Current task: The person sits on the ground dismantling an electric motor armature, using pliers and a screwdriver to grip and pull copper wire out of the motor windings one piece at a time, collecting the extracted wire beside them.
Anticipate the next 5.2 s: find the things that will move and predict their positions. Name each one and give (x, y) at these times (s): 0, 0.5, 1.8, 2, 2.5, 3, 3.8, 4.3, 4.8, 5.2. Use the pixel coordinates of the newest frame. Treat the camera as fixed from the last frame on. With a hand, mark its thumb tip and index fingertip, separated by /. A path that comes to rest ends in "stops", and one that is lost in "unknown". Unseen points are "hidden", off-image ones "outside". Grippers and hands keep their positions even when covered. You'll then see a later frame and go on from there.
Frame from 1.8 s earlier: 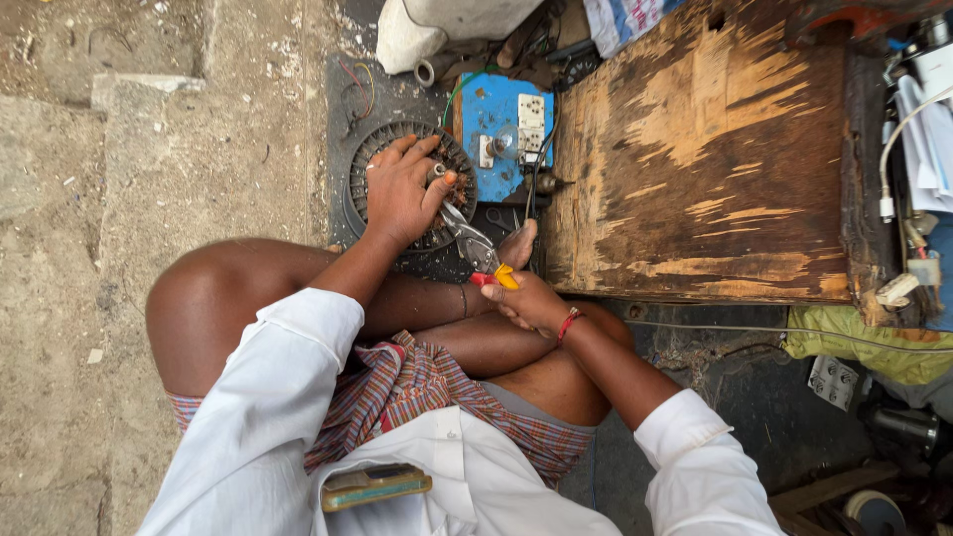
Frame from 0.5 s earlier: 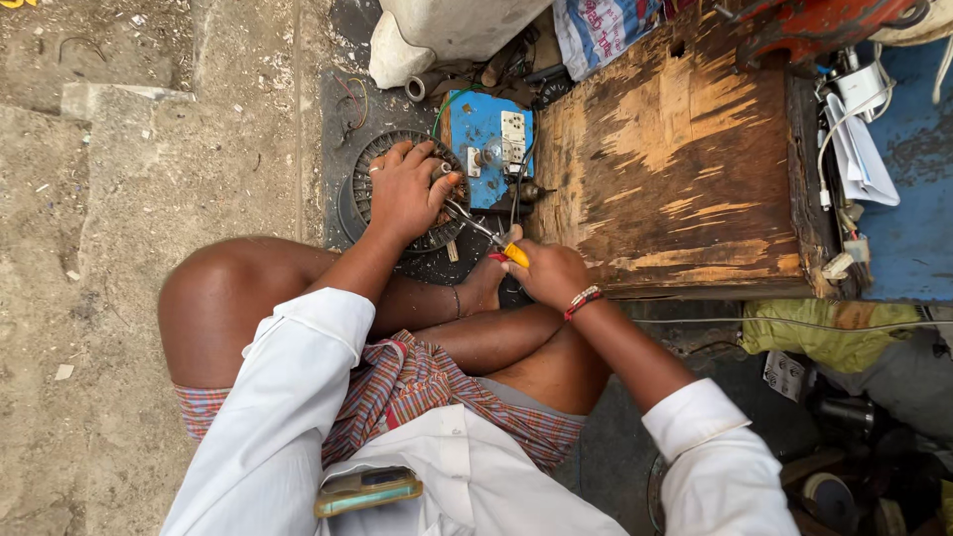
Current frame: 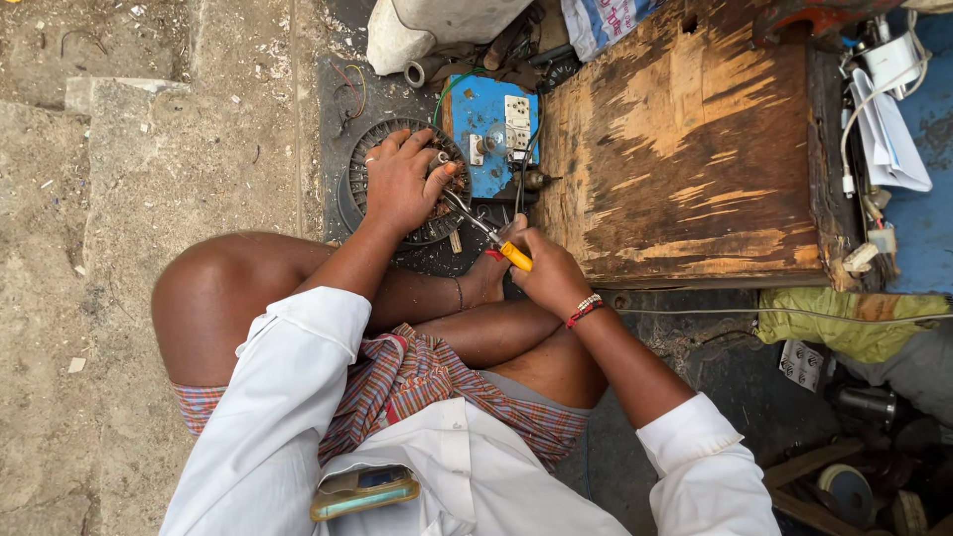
metal snips with yellow and red handles: (496, 241) (509, 236) (506, 234) (507, 236) (501, 234) (491, 245) (472, 248) (507, 261) (446, 297) (396, 298)
left hand: (460, 162)/(441, 150) (466, 165)/(449, 152) (466, 158)/(450, 147) (467, 168)/(451, 144) (454, 225)/(440, 147) (441, 225)/(426, 151) (426, 220)/(406, 129) (423, 222)/(400, 124) (423, 269)/(446, 273) (384, 247)/(394, 258)
right hand: (515, 267)/(518, 245) (539, 275)/(526, 259) (521, 254)/(550, 243) (514, 253)/(550, 233) (512, 252)/(534, 253) (508, 263)/(522, 253) (475, 272)/(492, 252) (514, 280)/(522, 281) (454, 328)/(442, 327) (472, 278)/(467, 265)

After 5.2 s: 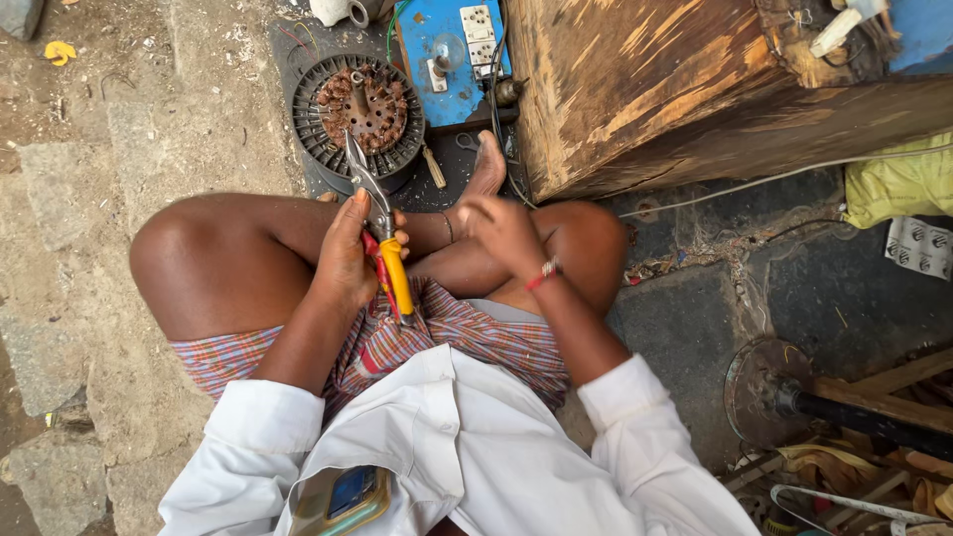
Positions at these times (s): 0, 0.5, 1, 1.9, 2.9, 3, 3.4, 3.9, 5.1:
metal snips with yellow and red handles: (384, 243) (393, 238) (384, 238) (407, 248) (420, 253) (421, 253) (396, 245) (368, 187) (367, 164)
long screwdriver with cream handle: (429, 158) (451, 170) (471, 181) (459, 177) (435, 149) (433, 146) (446, 183) (471, 178) (463, 150)
left hand: (359, 195)/(375, 204) (394, 216)/(384, 182) (380, 207)/(397, 190) (410, 222)/(421, 215) (406, 227)/(427, 214) (406, 225)/(426, 215) (392, 213)/(405, 202) (387, 180)/(370, 152) (380, 167)/(365, 127)
right hand: (457, 210)/(455, 200) (404, 164)/(418, 152) (508, 207)/(502, 198) (474, 241)/(478, 232) (448, 219)/(449, 213) (449, 218)/(449, 212) (498, 239)/(504, 219) (541, 216)/(542, 195) (538, 190)/(537, 165)

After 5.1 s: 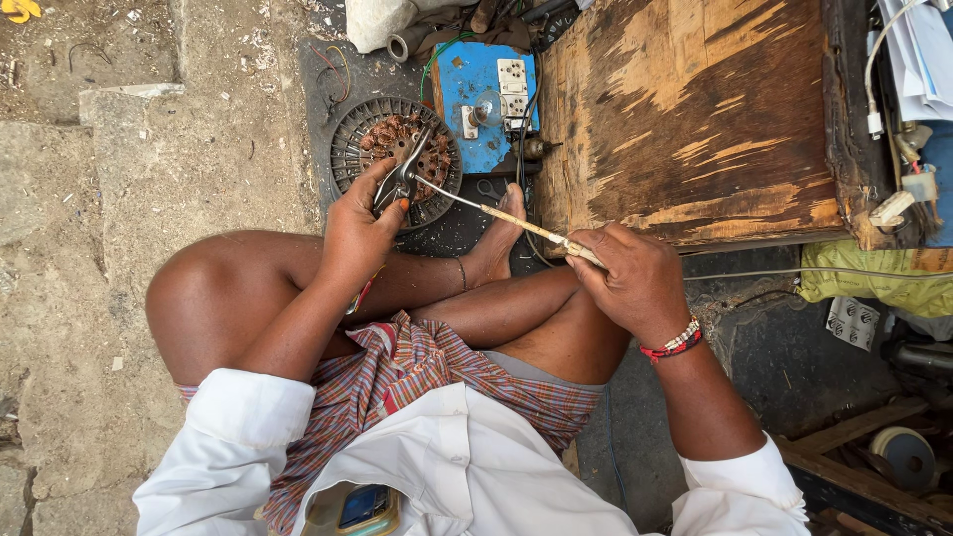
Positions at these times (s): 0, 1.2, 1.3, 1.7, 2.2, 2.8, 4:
metal snips with yellow and red handles: (389, 201) (397, 208) (397, 208) (400, 207) (411, 223) (408, 249) (405, 232)
long screwdriver with cream handle: (509, 219) (512, 230) (513, 230) (512, 229) (516, 242) (532, 242) (520, 265)
left hand: (403, 206)/(392, 163) (411, 212)/(402, 170) (412, 211)/(403, 168) (414, 211)/(402, 169) (423, 213)/(417, 171) (417, 222)/(422, 185) (416, 234)/(420, 193)
right hand: (570, 261)/(572, 237) (571, 273)/(572, 245) (572, 275)/(575, 247) (576, 274)/(579, 248) (581, 284)/(583, 258) (587, 290)/(593, 266) (574, 308)/(578, 284)

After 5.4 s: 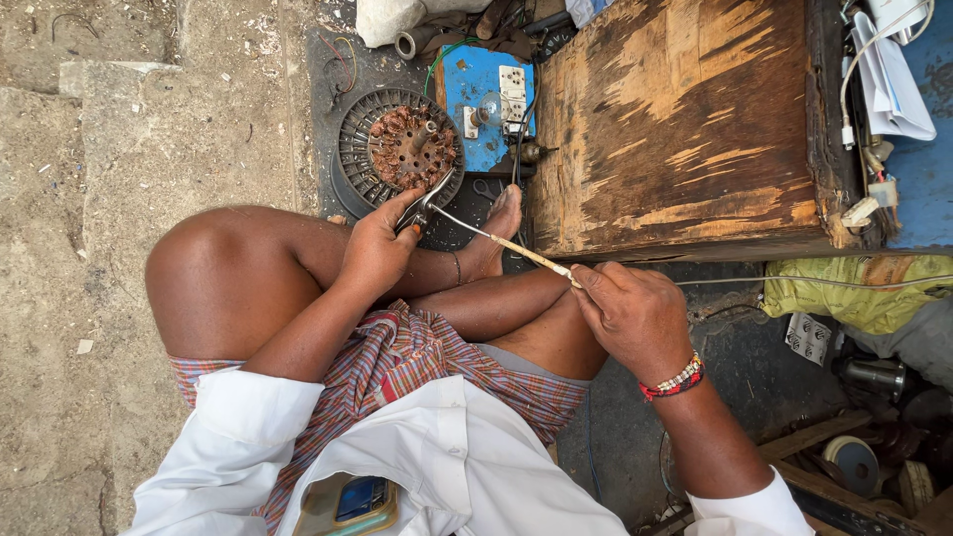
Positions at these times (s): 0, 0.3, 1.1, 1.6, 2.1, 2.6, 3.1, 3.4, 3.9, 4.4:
long screwdriver with cream handle: (515, 247) (516, 247) (506, 249) (506, 246) (510, 241) (504, 240) (503, 238) (502, 229) (500, 239) (498, 230)
right hand: (574, 289)/(575, 269) (575, 289)/(576, 269) (558, 292)/(568, 274) (556, 280)/(579, 259) (559, 275)/(583, 274) (551, 283)/(577, 274) (549, 285)/(582, 261) (555, 272)/(582, 263) (546, 281)/(573, 256) (547, 257)/(566, 262)

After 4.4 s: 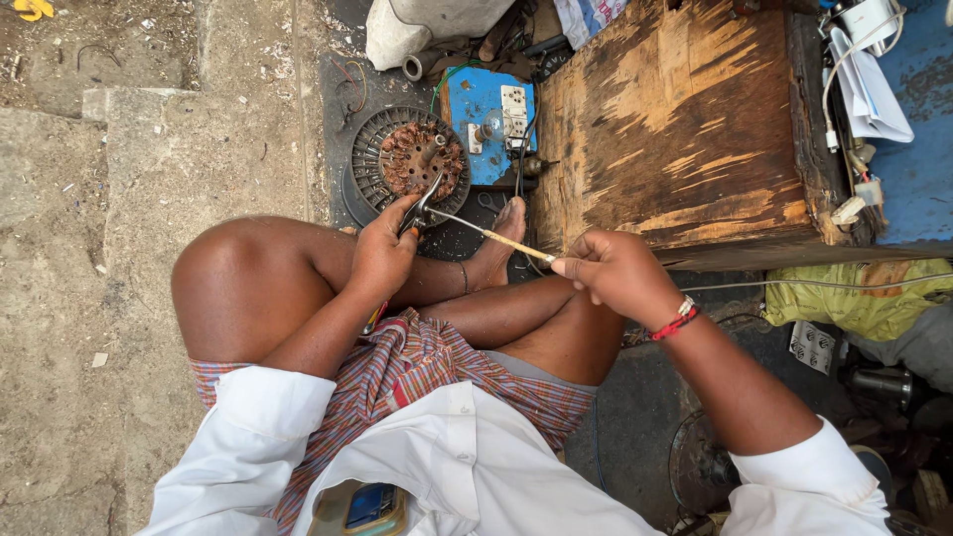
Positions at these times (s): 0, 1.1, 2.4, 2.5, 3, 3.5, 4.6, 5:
long screwdriver with cream handle: (503, 240) (507, 250) (502, 274) (501, 273) (503, 277) (503, 277) (492, 271) (496, 268)
right hand: (552, 264)/(570, 269) (542, 277)/(551, 287) (555, 322)/(554, 302) (555, 323)/(553, 303) (554, 322)/(554, 302) (550, 323)/(551, 302) (547, 313)/(542, 312) (535, 318)/(553, 311)

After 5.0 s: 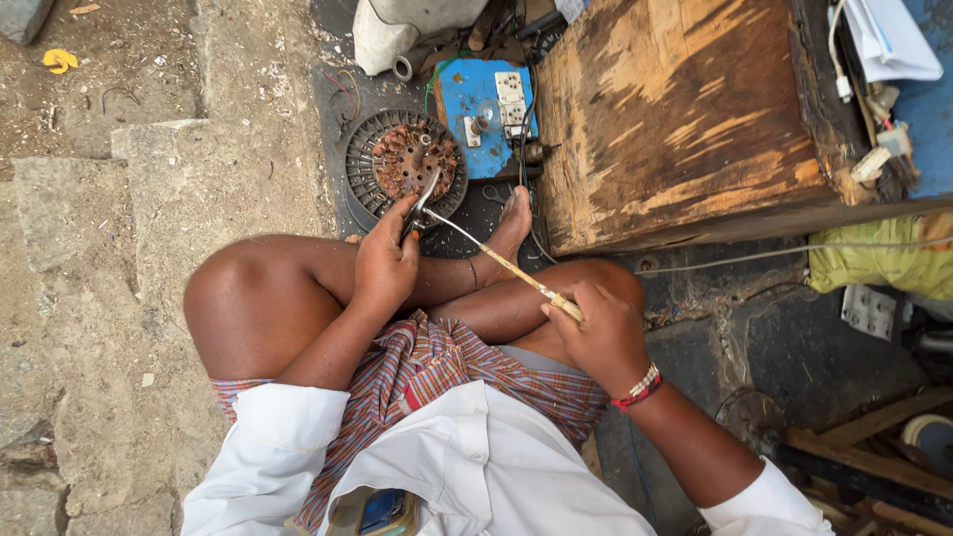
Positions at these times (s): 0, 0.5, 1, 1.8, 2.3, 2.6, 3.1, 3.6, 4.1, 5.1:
metal snips with yellow and red handles: (411, 223) (416, 223) (435, 283) (447, 272) (447, 266) (444, 275) (438, 272) (430, 268) (436, 272) (479, 298)
long screwdriver with cream handle: (503, 262) (504, 256) (471, 248) (418, 242) (439, 209) (412, 251) (431, 209) (449, 212) (463, 229) (529, 270)
left hand: (412, 232)/(412, 196) (417, 230)/(412, 192) (447, 268)/(453, 230) (453, 277)/(463, 231) (442, 282)/(449, 238) (445, 284)/(456, 248) (434, 287)/(441, 245) (432, 281)/(436, 241) (444, 275)/(442, 257) (479, 325)/(483, 308)
right hand: (548, 309)/(566, 300) (552, 297)/(557, 300) (488, 283)/(494, 272) (464, 264)/(470, 249) (453, 254)/(462, 250) (457, 277)/(464, 264) (440, 265)/(448, 268) (447, 266)/(447, 262) (474, 286)/(474, 282) (488, 310)/(485, 309)

